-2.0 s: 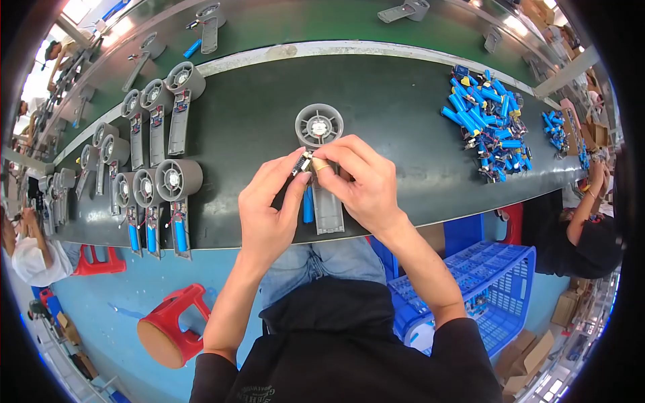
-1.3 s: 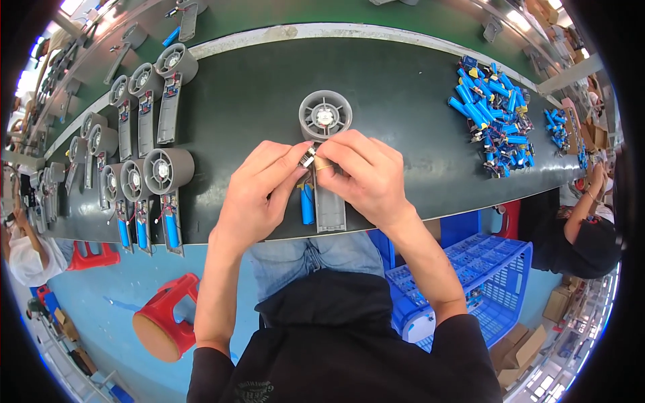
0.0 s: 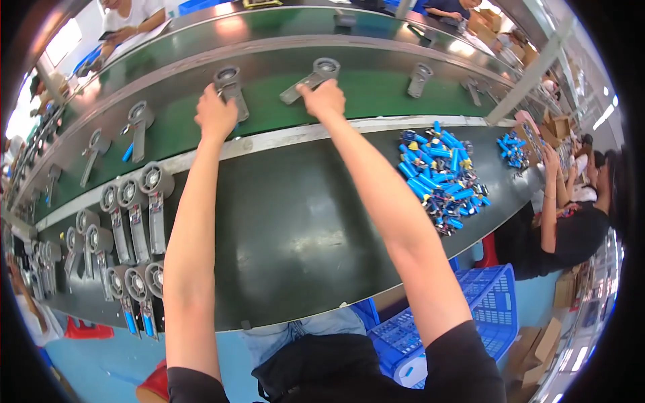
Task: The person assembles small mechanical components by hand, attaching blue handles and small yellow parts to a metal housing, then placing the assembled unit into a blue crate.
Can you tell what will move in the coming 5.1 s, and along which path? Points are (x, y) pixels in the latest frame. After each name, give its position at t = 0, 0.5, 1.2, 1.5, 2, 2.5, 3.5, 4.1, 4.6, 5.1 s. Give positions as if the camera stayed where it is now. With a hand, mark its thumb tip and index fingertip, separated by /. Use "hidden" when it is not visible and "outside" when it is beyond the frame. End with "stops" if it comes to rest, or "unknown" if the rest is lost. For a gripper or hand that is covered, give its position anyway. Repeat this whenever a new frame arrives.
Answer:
gray fan housing: (231, 91) (129, 146) stops
gray fan housing: (312, 79) (287, 200) (297, 266) (297, 266) (297, 266) (297, 266) (297, 266) (297, 266) (258, 198) (226, 100)
gray fan housing: (419, 80) (419, 80) (419, 80) (419, 80) (419, 80) (419, 80) (419, 80) (419, 80) (419, 80) (332, 90)
blue battery with circuit board: (235, 129) (132, 163) stops
blue battery with circuit board: hidden hidden (364, 295) (284, 334) (284, 308) (284, 290) (284, 289) (279, 294) (238, 202) (219, 174)
left hand: (229, 98)/(219, 82) (296, 173)/(269, 142) (321, 267)/(325, 227) (279, 288)/(277, 269) (294, 267)/(290, 259) (275, 265)/(274, 244) (285, 264)/(284, 243) (283, 270)/(288, 249) (259, 195)/(247, 173) (225, 99)/(197, 86)
right hand: (295, 88)/(326, 87) (323, 168)/(325, 149) (389, 213)/(366, 198) (324, 249)/(311, 239) (306, 255)/(294, 249) (294, 256)/(291, 247) (296, 254)/(299, 249) (300, 253)/(300, 253) (297, 179)/(300, 161) (324, 105)/(325, 108)

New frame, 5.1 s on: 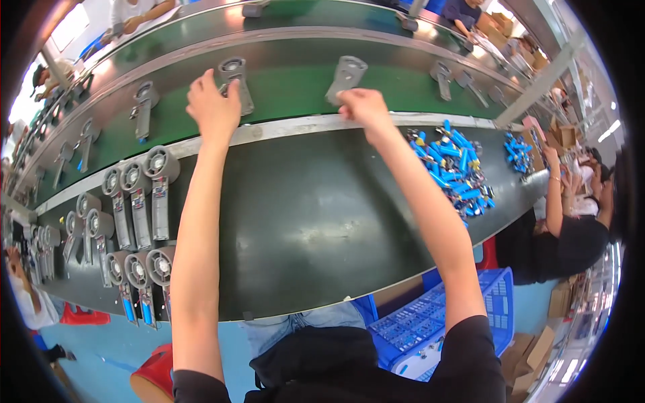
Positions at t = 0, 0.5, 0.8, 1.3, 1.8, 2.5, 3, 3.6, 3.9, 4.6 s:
gray fan housing: (237, 85) (140, 121) stops
gray fan housing: (346, 81) (309, 243) (307, 252) stops
blue battery with circuit board: (191, 167) (133, 152) stops
blue battery with circuit board: hidden hidden (408, 125) (293, 267) (292, 271) (290, 275) stops
left hand: (235, 84)/(207, 69) (310, 218)/(295, 176) (293, 217)/(288, 187) (282, 267)/(281, 236) (293, 255)/(293, 251) (282, 255)/(281, 232) (281, 255)/(285, 233) (283, 256)/(289, 235) (285, 255)/(291, 235) (285, 260)/(294, 241)
right hand: (336, 95)/(336, 99) (415, 128)/(417, 119) (429, 134)/(426, 123) (342, 241)/(335, 228) (302, 253)/(301, 243) (301, 244)/(297, 236) (299, 244)/(300, 239) (300, 244)/(302, 242) stops

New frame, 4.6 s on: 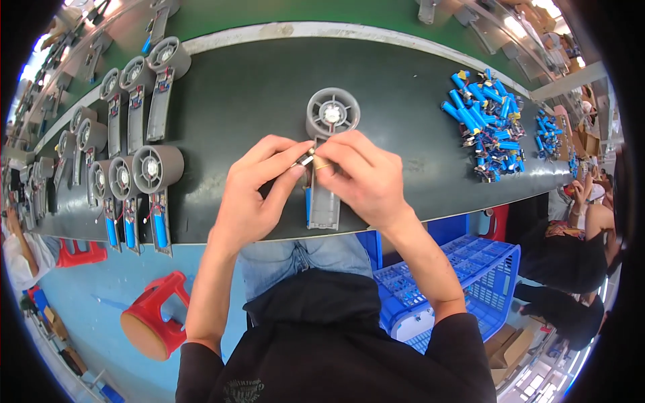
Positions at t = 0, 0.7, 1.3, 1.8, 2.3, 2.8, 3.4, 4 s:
gray fan housing: (328, 158) outside outside stops
gray fan housing: (427, 9) (394, 2) (336, 128) (329, 137) (327, 135) stops
blue battery with circuit board: (308, 195) (233, 29) (215, 17) stops
blue battery with circuit board: hidden hidden hidden (505, 91) (554, 100) (356, 197) (308, 165) (286, 151)
left hand: (298, 174)/(313, 152) outside (337, 100)/(332, 62) (335, 106)/(332, 69) (340, 106)/(336, 63) (301, 142)/(317, 117) (321, 151)/(316, 147) (304, 155)/(302, 117)
right hand: (323, 158)/(328, 154) (382, 20)/(381, 34) (502, 94)/(510, 92) (458, 93)/(475, 79) (514, 107)/(523, 75) (374, 152)/(384, 99) (348, 140)/(337, 124) (327, 145)/(326, 133)

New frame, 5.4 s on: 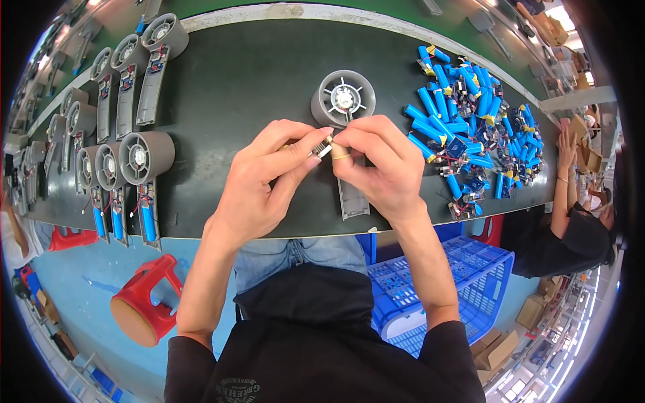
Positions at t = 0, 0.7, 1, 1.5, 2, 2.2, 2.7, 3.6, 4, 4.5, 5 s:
gray fan housing: (348, 144) (358, 80) outside outside stops
gray fan housing: (431, 5) (431, 5) outside (319, 119) (326, 140) (346, 151) stops
blue battery with circuit board: (321, 148) (316, 80) outside outside stops
blue battery with circuit board: hidden hidden hidden hidden (509, 96) (472, 147) (311, 165) (312, 158) (308, 176) (309, 175) (310, 186)
left hand: (310, 160)/(329, 133) (319, 92)/(307, 64) outside (347, 87)/(332, 38) (344, 96)/(339, 56) (403, 127)/(414, 62) (320, 166)/(323, 155) (311, 154)/(322, 124) (307, 155)/(324, 123) (304, 154)/(322, 122) (303, 166)/(316, 131)
right hand: (335, 142)/(338, 138) outside/(442, 7) outside (395, 131)/(388, 127) (534, 100)/(529, 87) (511, 123)/(505, 100) (366, 152)/(358, 135) (330, 149)/(333, 140) (335, 146)/(333, 140) (330, 148)/(331, 142) (324, 151)/(331, 144)

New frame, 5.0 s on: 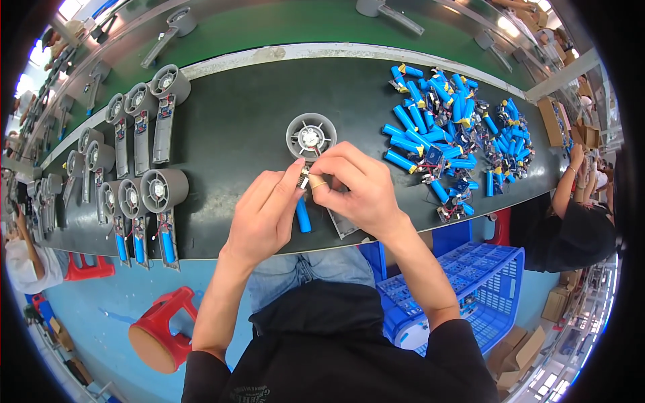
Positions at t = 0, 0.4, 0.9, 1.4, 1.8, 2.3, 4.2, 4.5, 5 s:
gray fan housing: (322, 173) (322, 173) (322, 173) (322, 173) (323, 156) (238, 14) (145, 42) stops
gray fan housing: (388, 12) (388, 12) (388, 12) (388, 12) (388, 12) outside (323, 153) stops
blue battery with circuit board: (303, 207) (301, 209) (300, 213) (299, 216) (296, 158) (241, 38) (129, 67) stops
tangled bunch of blue batteries: hidden hidden hidden hidden hidden hidden (492, 95) (454, 105) hidden
left hand: (297, 191)/(302, 159) (293, 195)/(300, 163) (296, 195)/(307, 164) (298, 191)/(308, 159) (318, 159)/(301, 137) (244, 15)/(225, 8) (316, 133)/(309, 99) unknown
right hand: (313, 176)/(317, 169) (315, 178)/(315, 174) (317, 176)/(316, 169) (317, 175)/(317, 169) (383, 4)/(396, 1) (338, 22)/(343, 36) (505, 80)/(494, 80) (466, 145)/(460, 134) (436, 125)/(436, 112)

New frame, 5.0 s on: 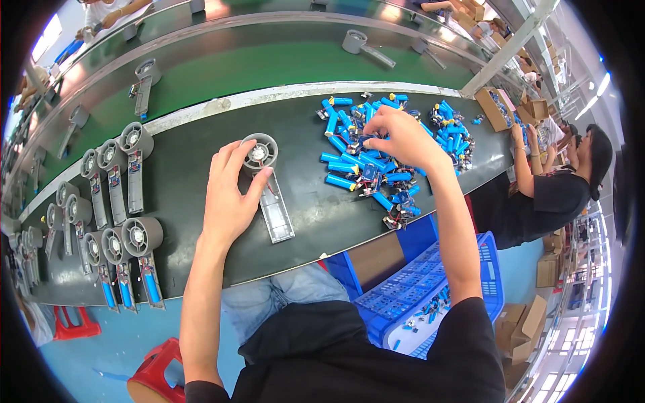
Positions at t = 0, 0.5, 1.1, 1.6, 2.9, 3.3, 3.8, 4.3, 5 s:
blue battery with circuit board: (367, 139) (368, 121) (225, 211) hidden (242, 221) (232, 217) (238, 214) (243, 212) (255, 206)
right hand: (372, 143)/(370, 131) (378, 119)/(358, 108) (294, 171)/(283, 168) (287, 188)/(272, 183) (266, 197)/(263, 189) (263, 201)/(258, 190) (265, 198)/(263, 189) stops

